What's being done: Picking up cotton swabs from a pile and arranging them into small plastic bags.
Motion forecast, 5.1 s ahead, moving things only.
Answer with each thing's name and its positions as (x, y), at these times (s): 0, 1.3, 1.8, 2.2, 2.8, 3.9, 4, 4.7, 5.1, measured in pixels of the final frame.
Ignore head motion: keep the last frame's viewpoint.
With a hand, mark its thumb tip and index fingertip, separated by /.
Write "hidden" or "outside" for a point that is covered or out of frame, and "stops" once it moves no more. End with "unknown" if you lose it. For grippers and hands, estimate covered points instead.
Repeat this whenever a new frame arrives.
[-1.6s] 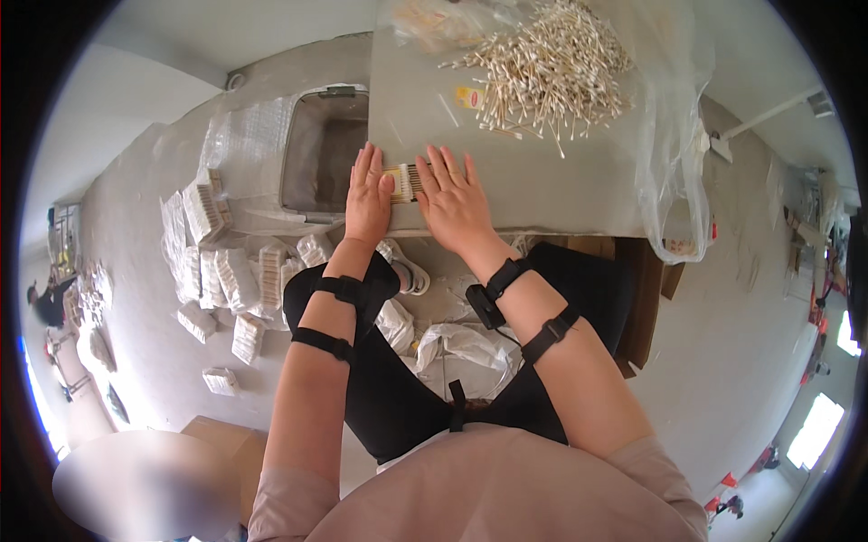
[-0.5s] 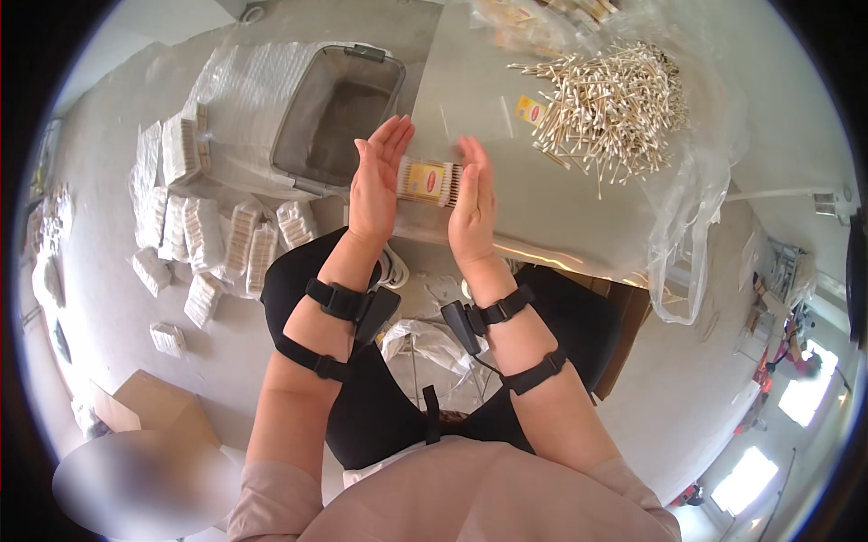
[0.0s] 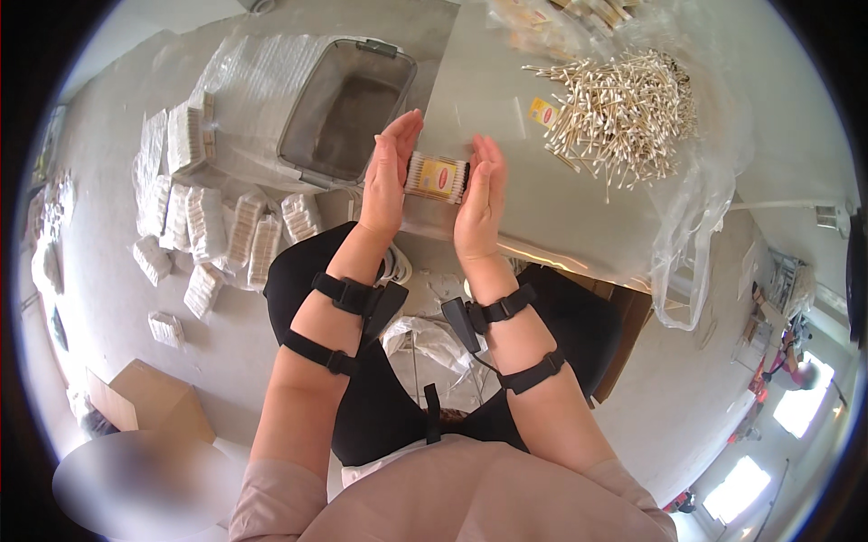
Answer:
left hand: (371, 132)/(411, 113) (411, 176)/(420, 137) (412, 165)/(425, 130) stops
right hand: (494, 165)/(484, 138) (432, 193)/(457, 150) (429, 196)/(461, 150) (417, 197)/(457, 152) (411, 217)/(457, 171) (403, 215)/(441, 153) (401, 215)/(438, 151) (403, 213)/(450, 154) (397, 214)/(441, 154)

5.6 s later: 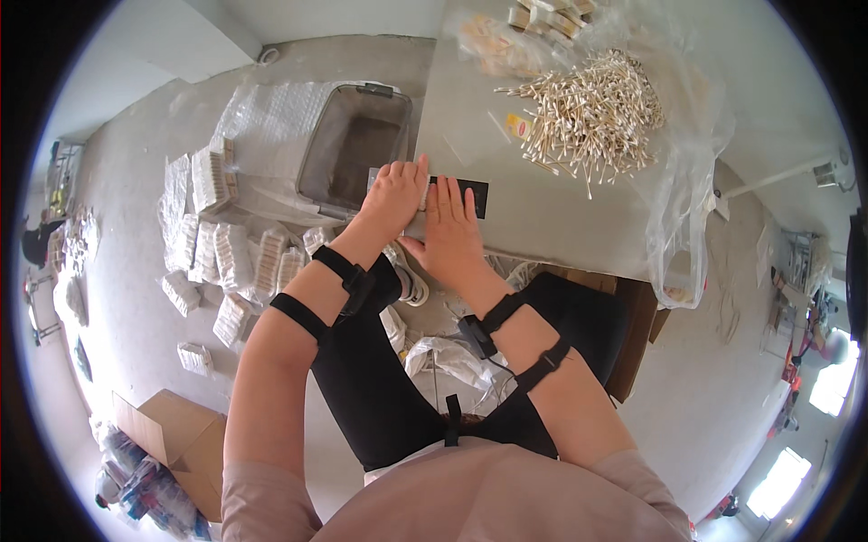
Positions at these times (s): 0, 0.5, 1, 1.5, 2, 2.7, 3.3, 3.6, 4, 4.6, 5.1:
small plastic bag of cotton swabs with yellow label: (420, 202) (416, 207) (383, 216) (374, 270) (530, 397) (540, 424) (533, 404) (540, 379) (538, 354) (531, 340) (540, 359)
left hand: (412, 192)/(421, 156) (412, 193)/(422, 156) (386, 189)/(392, 156) (397, 268)/(414, 229) (556, 398)/(572, 380) (566, 430)/(580, 410) (552, 417)/(567, 399) (544, 402)/(568, 376) (536, 390)/(561, 357) (530, 383)/(551, 339) (531, 398)/(551, 362)
right hand: (400, 238)/(437, 185) (396, 238)/(428, 174) (367, 235)/(390, 174) (406, 259)/(388, 228) (541, 379)/(536, 375) (552, 404)/(548, 401) (534, 395)/(551, 379) (540, 368)/(552, 355) (530, 323)/(544, 319) (523, 294)/(537, 299) (536, 313)/(543, 319)

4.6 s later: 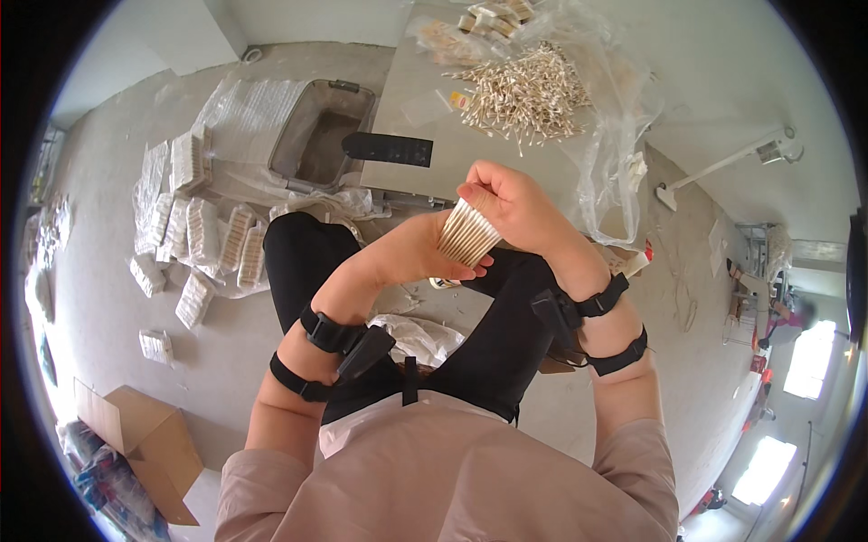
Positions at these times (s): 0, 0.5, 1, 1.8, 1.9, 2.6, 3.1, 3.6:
small plastic bag of cotton swabs with yellow label: (469, 236) (478, 245) (482, 254) (465, 176) (467, 176) (466, 182) (459, 212) (468, 217)
left hand: (473, 279)/(488, 242) (474, 286)/(490, 261) (470, 280)/(491, 272) (411, 227)/(417, 224) (412, 227)/(418, 224) (427, 228)/(434, 227) (464, 212)/(462, 193) (466, 211)/(470, 191)
right hand: (457, 189)/(470, 199) (467, 192)/(475, 205) (466, 209)/(475, 216) (459, 152)/(471, 158) (463, 152)/(474, 159) (460, 162)/(474, 169) (439, 176)/(455, 187) (483, 207)/(486, 204)

